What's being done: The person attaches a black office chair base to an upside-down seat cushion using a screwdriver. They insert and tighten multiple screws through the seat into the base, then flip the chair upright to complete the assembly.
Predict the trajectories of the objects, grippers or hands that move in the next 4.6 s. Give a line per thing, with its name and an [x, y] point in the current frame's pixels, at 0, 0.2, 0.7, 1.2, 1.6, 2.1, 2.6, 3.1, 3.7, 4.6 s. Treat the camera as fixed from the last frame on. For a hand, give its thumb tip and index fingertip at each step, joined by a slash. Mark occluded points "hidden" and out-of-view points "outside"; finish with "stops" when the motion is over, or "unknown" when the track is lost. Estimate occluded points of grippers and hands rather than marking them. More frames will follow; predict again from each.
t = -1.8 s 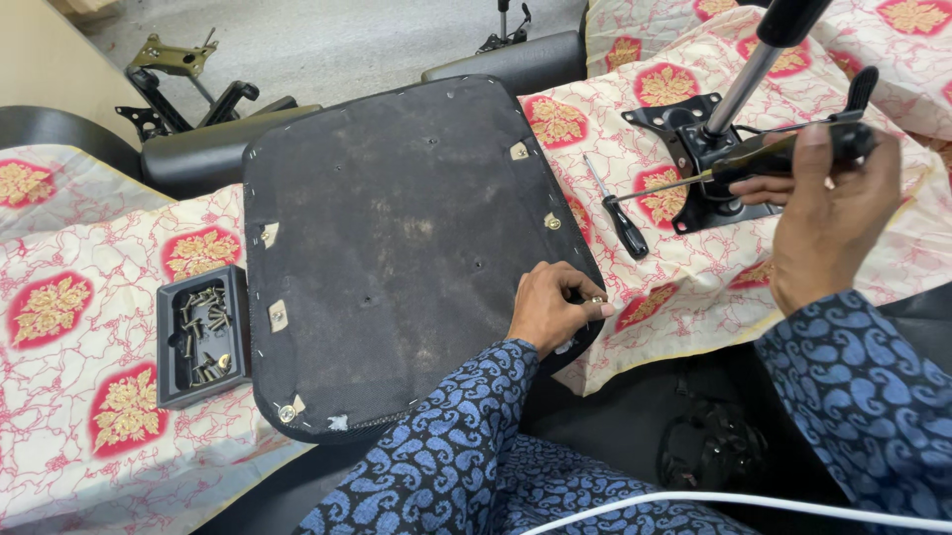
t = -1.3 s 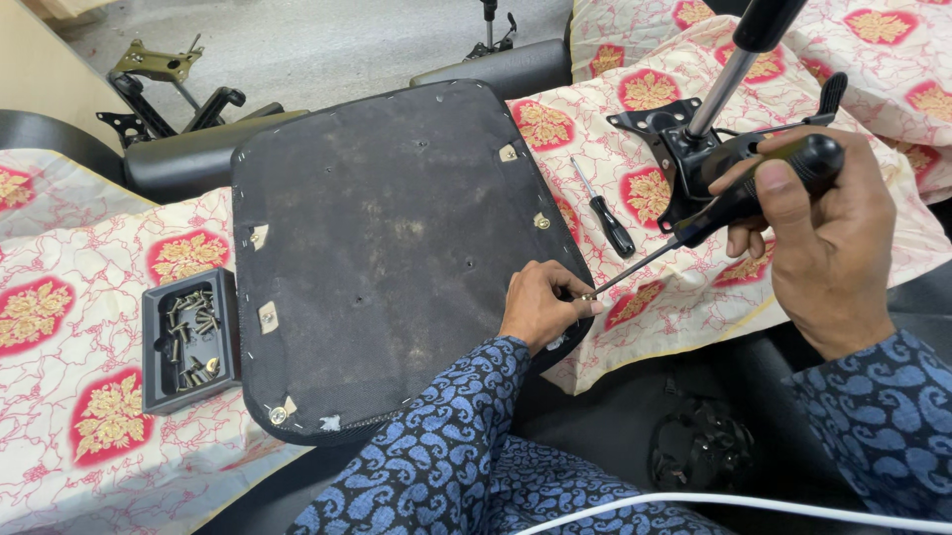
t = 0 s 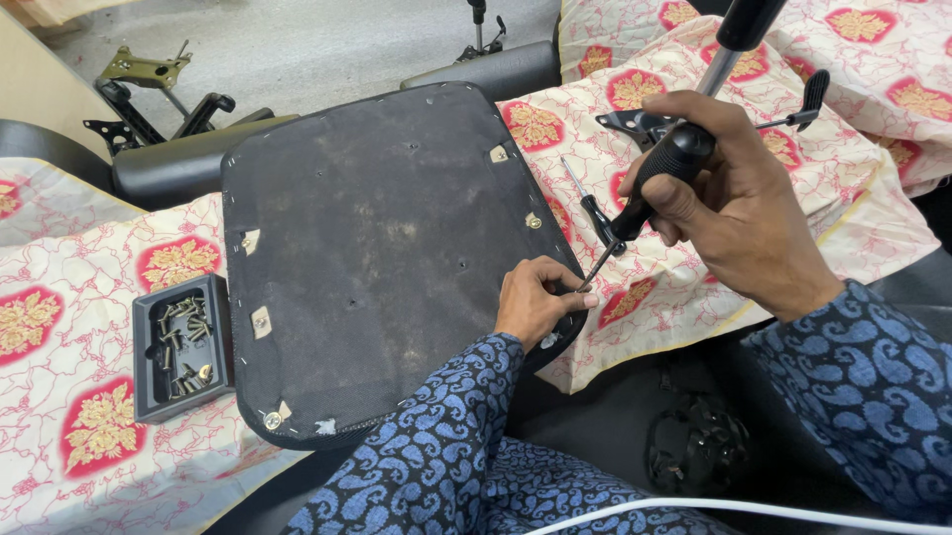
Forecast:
large black-handled screwdriver: [649, 195] [581, 200] [456, 251] [561, 177] [682, 148] [687, 165] [676, 175] [659, 179] [643, 176] [636, 165]
left hand: [596, 302]/[580, 287] [599, 298]/[579, 287] [588, 279]/[579, 278] [597, 292]/[579, 284] [599, 304]/[581, 283] [598, 304]/[579, 288] [599, 301]/[578, 288] [606, 294]/[584, 268] [603, 270]/[593, 261] [604, 267]/[592, 253]
right hand: [654, 186]/[654, 111] [637, 189]/[630, 123] [509, 287]/[511, 201] [551, 216]/[555, 172] [663, 178]/[735, 48] [671, 192]/[740, 86] [653, 202]/[721, 101] [659, 191]/[696, 97] [660, 161]/[669, 94] [643, 146]/[645, 85]

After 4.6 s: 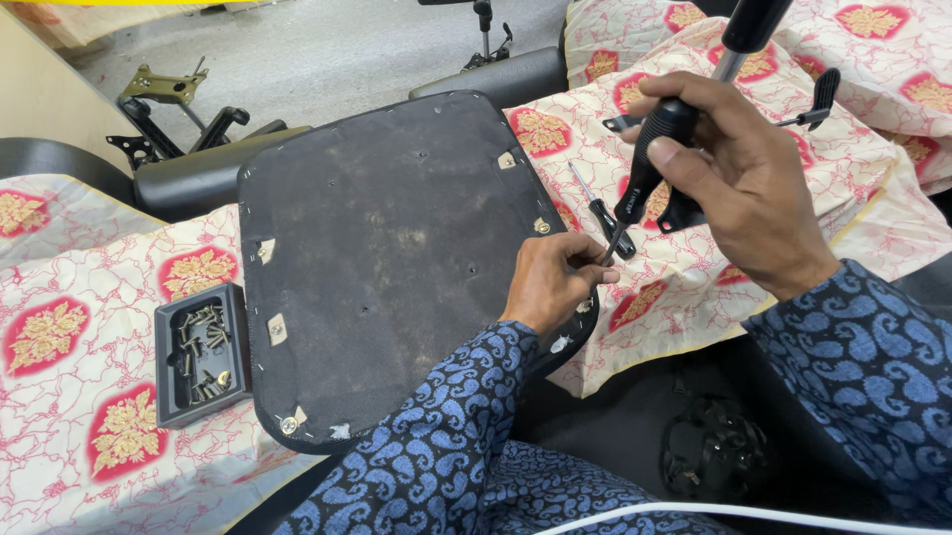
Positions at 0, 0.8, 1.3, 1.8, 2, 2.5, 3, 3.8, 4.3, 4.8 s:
right hand: [653, 157]/[654, 95] [640, 163]/[653, 102] [654, 156]/[657, 86] [637, 162]/[652, 103] [650, 167]/[658, 93] [639, 167]/[644, 100] [629, 154]/[644, 100] [646, 161]/[648, 100] [642, 153]/[647, 106] [659, 144]/[650, 97]

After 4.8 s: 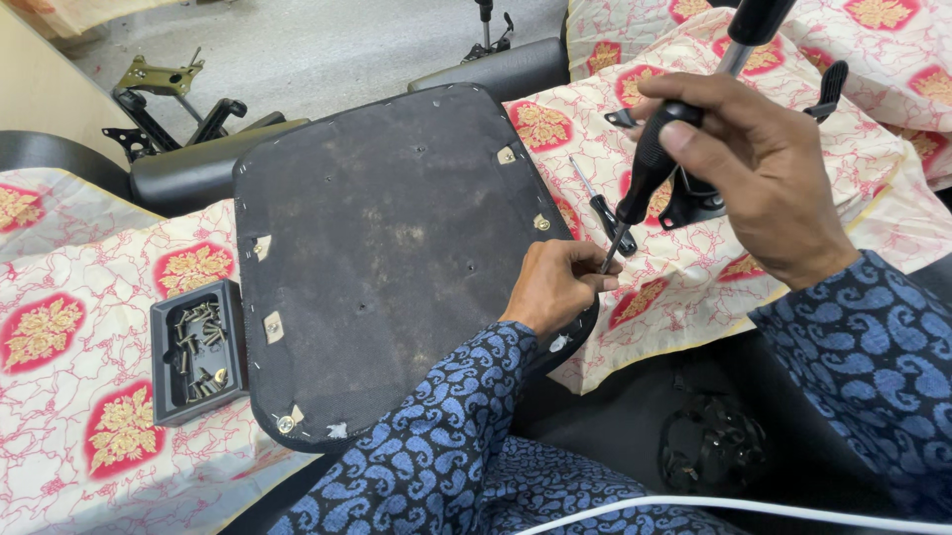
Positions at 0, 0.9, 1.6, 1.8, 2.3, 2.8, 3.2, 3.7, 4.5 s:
right hand: [660, 139]/[651, 90] [665, 147]/[668, 83] [681, 143]/[666, 90] [656, 132]/[660, 96] [644, 148]/[648, 93] [655, 130]/[645, 98] [654, 144]/[645, 94] [660, 154]/[653, 95] [660, 143]/[653, 89]

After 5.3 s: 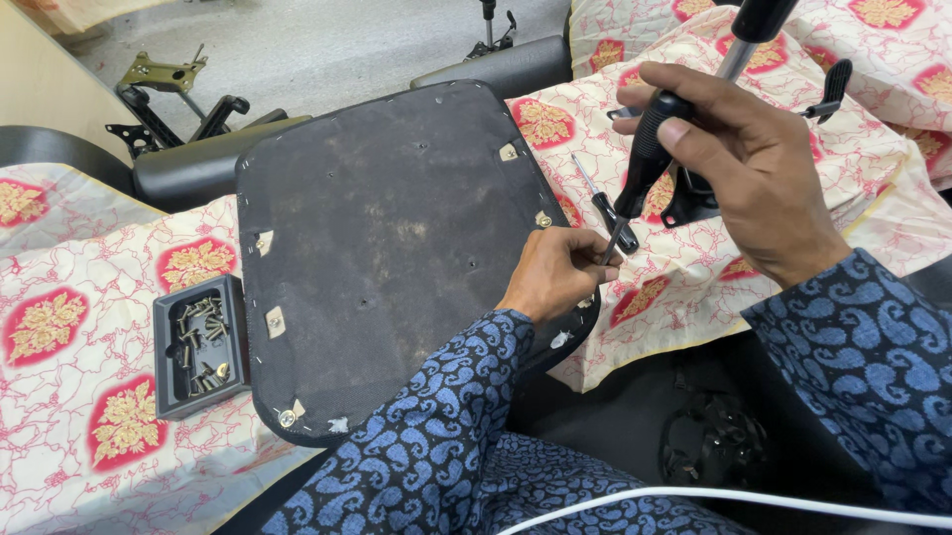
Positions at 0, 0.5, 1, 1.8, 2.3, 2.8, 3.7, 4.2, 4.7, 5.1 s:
left hand: [613, 272]/[613, 259] [614, 272]/[614, 260] [616, 274]/[616, 261] [614, 277]/[611, 263] [599, 295]/[593, 269] [600, 306]/[585, 294] stops
right hand: [668, 135]/[659, 87] [657, 131]/[657, 78] [653, 131]/[657, 81] [651, 125]/[657, 82] [671, 128]/[662, 84] [672, 145]/[663, 90] [669, 142]/[657, 97] [654, 147]/[651, 101] [645, 135]/[648, 97] [652, 135]/[654, 96]

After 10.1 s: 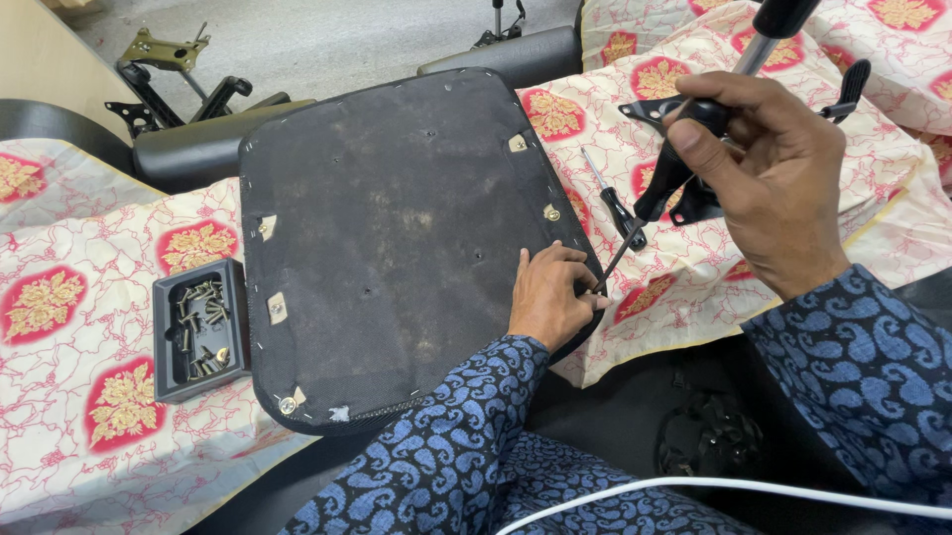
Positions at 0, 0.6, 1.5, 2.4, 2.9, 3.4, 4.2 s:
right hand: [684, 130]/[685, 85] [699, 110]/[686, 82] [702, 135]/[697, 83] [680, 126]/[680, 87] [683, 121]/[680, 88] [706, 123]/[690, 88] [700, 121]/[691, 74]

